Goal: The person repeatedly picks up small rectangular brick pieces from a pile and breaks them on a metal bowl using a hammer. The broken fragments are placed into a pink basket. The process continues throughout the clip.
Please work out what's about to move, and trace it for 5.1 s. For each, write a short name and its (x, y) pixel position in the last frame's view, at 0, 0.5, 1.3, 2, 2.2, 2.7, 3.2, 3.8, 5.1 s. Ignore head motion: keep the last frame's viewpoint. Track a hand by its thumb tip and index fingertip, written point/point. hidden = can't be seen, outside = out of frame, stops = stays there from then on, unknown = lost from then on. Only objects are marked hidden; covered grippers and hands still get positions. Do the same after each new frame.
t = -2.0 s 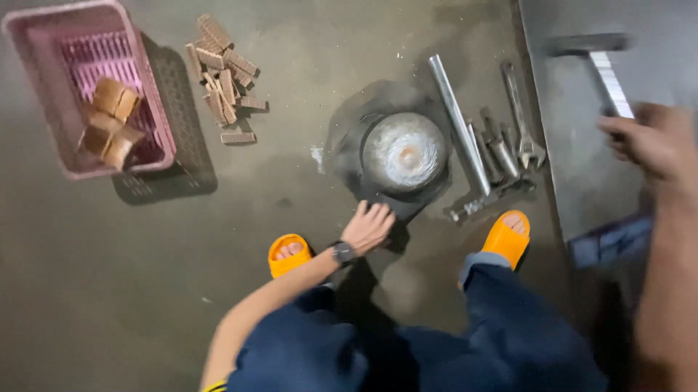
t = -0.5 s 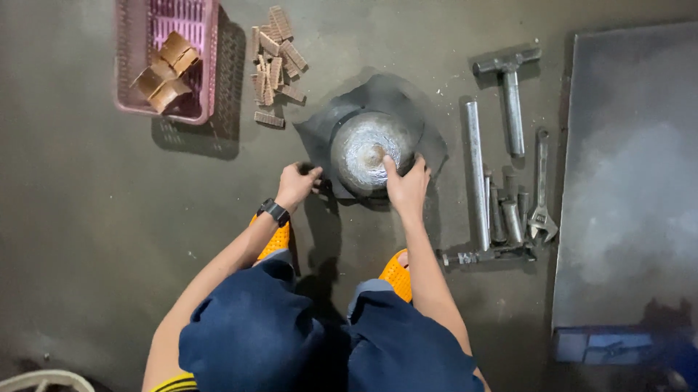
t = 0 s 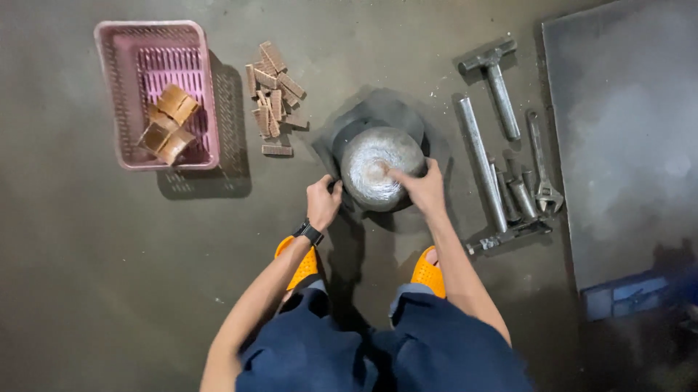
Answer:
metal hammer: (495, 76) (495, 76) (495, 76) (495, 76) (495, 76) (495, 76) (495, 76) (495, 76) (513, 77)
round metal dome: (382, 168) (463, 201) (497, 208) (382, 132) (382, 132) (382, 132) (383, 125) (383, 131) (385, 130)
dark grey mat: (378, 155) (399, 52) (389, 146) (385, 143) (388, 141) (386, 141) (384, 136) stops
left hand: (337, 181)/(336, 188) (378, 82)/(371, 93) (336, 136)/(332, 141) (324, 161)/(318, 155) (331, 161)/(325, 153) (336, 165)/(328, 154) (369, 169)/(347, 135) (349, 155)/(340, 136) (274, 162)/(279, 142)
right hand: (388, 170)/(420, 161) (450, 218)/(491, 207) (489, 218)/(534, 215) (431, 131)/(474, 118) (444, 156)/(469, 150) (438, 133)/(445, 131) (406, 123)/(422, 132) (392, 132)/(416, 130) (494, 106)/(500, 109)

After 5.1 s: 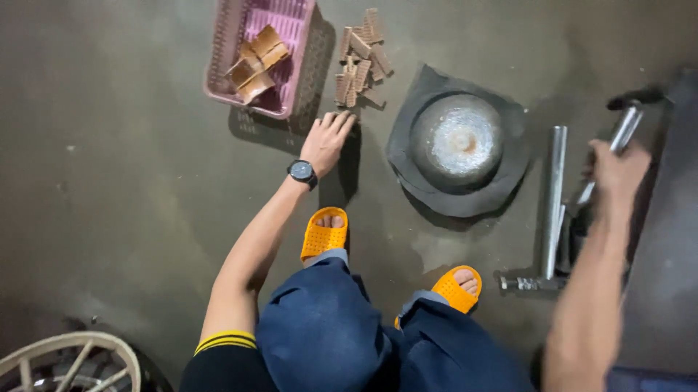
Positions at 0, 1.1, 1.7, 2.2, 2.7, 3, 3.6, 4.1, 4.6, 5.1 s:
metal hammer: (629, 120) (481, 163) (467, 148) (469, 155) (487, 183) (486, 162) (466, 154) (480, 158) (482, 177) (485, 179)
small brown rectangular piece: hidden (445, 144) (443, 143) (448, 142) (451, 144) (448, 143) (447, 143) (425, 130) (279, 15) (279, 15)
left hand: (338, 135)/(350, 117) (441, 149)/(440, 137) (435, 152)/(436, 136) (433, 156)/(431, 140) (434, 149)/(448, 142) (438, 151)/(438, 138) (436, 150)/(436, 136) (412, 137)/(413, 123) (344, 91)/(340, 74) (339, 101)/(337, 92)
right hand: (592, 146)/(598, 151) (468, 177)/(474, 174) (458, 164)/(468, 157) (458, 166)/(465, 160) (479, 193)/(470, 211) (475, 177)/(474, 183) (456, 167)/(465, 164) (466, 172)/(473, 177) (470, 190)/(470, 187) (472, 189)/(467, 199)

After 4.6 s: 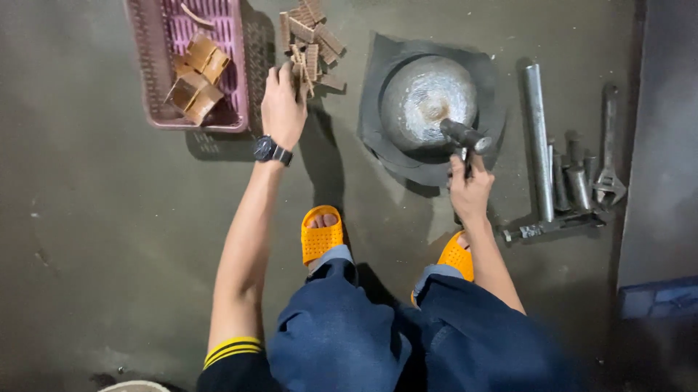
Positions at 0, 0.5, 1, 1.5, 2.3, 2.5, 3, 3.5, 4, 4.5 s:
metal hammer: (466, 143) (468, 144) (490, 150) (437, 131) (465, 118) (473, 130) (460, 131) (464, 140) (463, 141) (471, 137)
small brown rectangular piece: (297, 74) (299, 85) (426, 113) (416, 116) (419, 114) (434, 112) (425, 112) (312, 79) hidden hidden
small brown rectangular piece: hidden hidden (295, 94) (295, 94) (295, 94) (295, 94) (295, 94) (336, 100) (378, 107) (423, 114)
left hand: (299, 84)/(290, 67) (297, 95)/(292, 87) (420, 123)/(418, 104) (414, 124)/(411, 116) (421, 136)/(415, 117) (415, 126)/(429, 107) (416, 127)/(415, 109) (307, 78)/(305, 77) (286, 102)/(289, 98) (405, 131)/(403, 117)
right hand: (456, 159)/(455, 154) (458, 157)/(455, 169) (486, 163)/(476, 171) (437, 142)/(445, 142) (458, 133)/(464, 128) (464, 147)/(466, 150) (452, 145)/(457, 136) (458, 153)/(468, 162) (455, 157)/(461, 162) (473, 150)/(469, 166)

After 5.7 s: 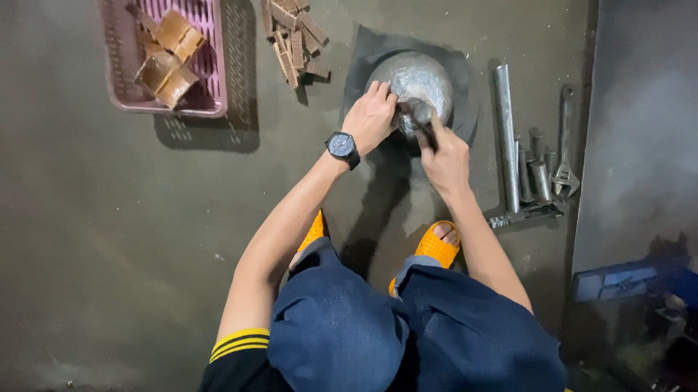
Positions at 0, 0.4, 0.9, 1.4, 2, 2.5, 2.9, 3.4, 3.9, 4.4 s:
metal hammer: (421, 118) (450, 124) (438, 117) (440, 129) (440, 133) (449, 114) (425, 107) (432, 111) (446, 125) (444, 117)
small brown rectangular piece: hidden hidden hidden hidden (277, 88) (408, 103) stops
left hand: (389, 120)/(389, 105) (396, 111)/(405, 101) (390, 110)/(388, 102) (226, 24)/(185, 5) (292, 89)/(285, 85) (394, 115)/(395, 97) (393, 116)/(392, 100) (387, 109)/(386, 103) (392, 109)/(402, 102) (393, 111)/(389, 103)
right hand: (423, 132)/(435, 108) (440, 139)/(443, 143) (428, 133)/(437, 117) (435, 142)/(443, 153) (435, 144)/(437, 152) (448, 133)/(448, 138) (424, 125)/(435, 106) (425, 129)/(433, 110) (440, 142)/(444, 130) (435, 136)/(439, 127)

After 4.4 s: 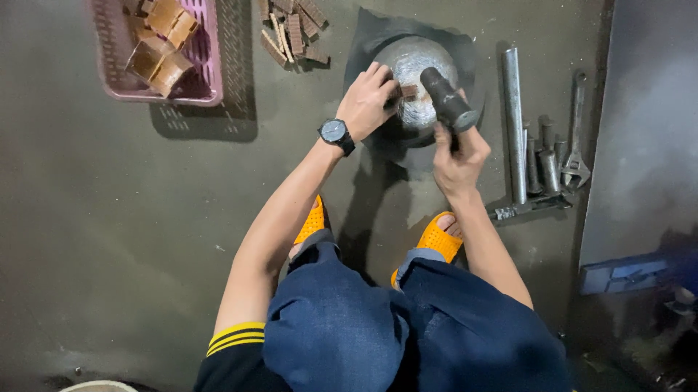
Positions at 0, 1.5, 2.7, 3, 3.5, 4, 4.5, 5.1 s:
metal hammer: (447, 105) (464, 115) (438, 99) (443, 102) (437, 102) (424, 99) (442, 118) (444, 122)
small brown rectangular piece: (273, 48) (411, 96) (404, 93) (407, 95) (399, 97) (402, 94) hidden hidden
small brown rectangular piece: hidden (277, 34) (277, 34) (277, 34) (277, 34) (277, 34) (277, 34) (274, 77)
left hand: (395, 99)/(390, 91) (399, 102)/(394, 92) (389, 105)/(385, 92) (398, 108)/(393, 99) (392, 102)/(393, 88) (387, 97)/(385, 93) (211, 24)/outside (297, 72)/(292, 75)
right hand: (437, 125)/(442, 116) (454, 133)/(452, 128) (430, 118)/(432, 113) (439, 122)/(443, 124) (438, 124)/(442, 108) (424, 118)/(433, 96) (439, 132)/(443, 140) (436, 136)/(440, 146)

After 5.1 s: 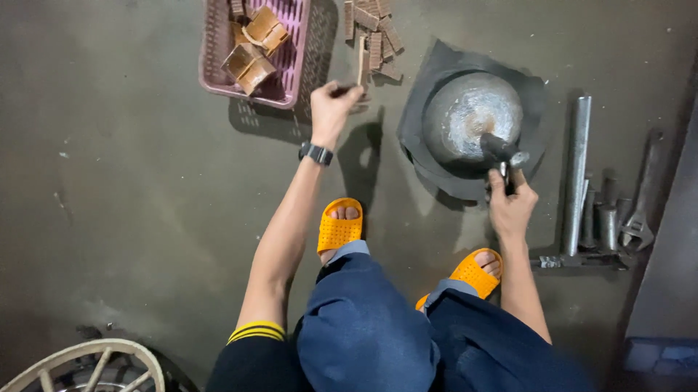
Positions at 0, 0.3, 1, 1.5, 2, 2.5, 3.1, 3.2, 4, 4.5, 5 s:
metal hammer: (504, 158) (514, 155) (485, 138) (502, 129) (522, 134) (502, 138) (514, 149) (509, 158) (504, 161) (523, 157) (492, 132)
small brown rectangular piece: (347, 90) (463, 112) (460, 124) (472, 124) (475, 121) (471, 126) (424, 85) (351, 46) hidden hidden hidden
small brown rectangular piece: (363, 60) (363, 60) (363, 60) (363, 60) (363, 60) (363, 60) (363, 60) (365, 60) (377, 56) (475, 126) (468, 128)
left hand: (370, 89)/(363, 91) (444, 123)/(445, 110) (456, 127)/(459, 119) (449, 127)/(452, 119) (464, 134)/(477, 122) (460, 124)/(456, 120) (412, 84)/(405, 84) (353, 44)/(347, 30) (371, 68)/(372, 58) (462, 134)/(459, 123) (458, 130)/(454, 124)
right hand: (493, 171)/(495, 181) (505, 173)/(499, 183) (484, 155)/(494, 140) (495, 149)/(504, 136) (512, 152)/(519, 140) (495, 156)/(509, 138) (503, 165)/(507, 169) (503, 170)/(506, 178) (495, 175)/(496, 176) (511, 168)/(499, 186) (490, 153)/(501, 134)

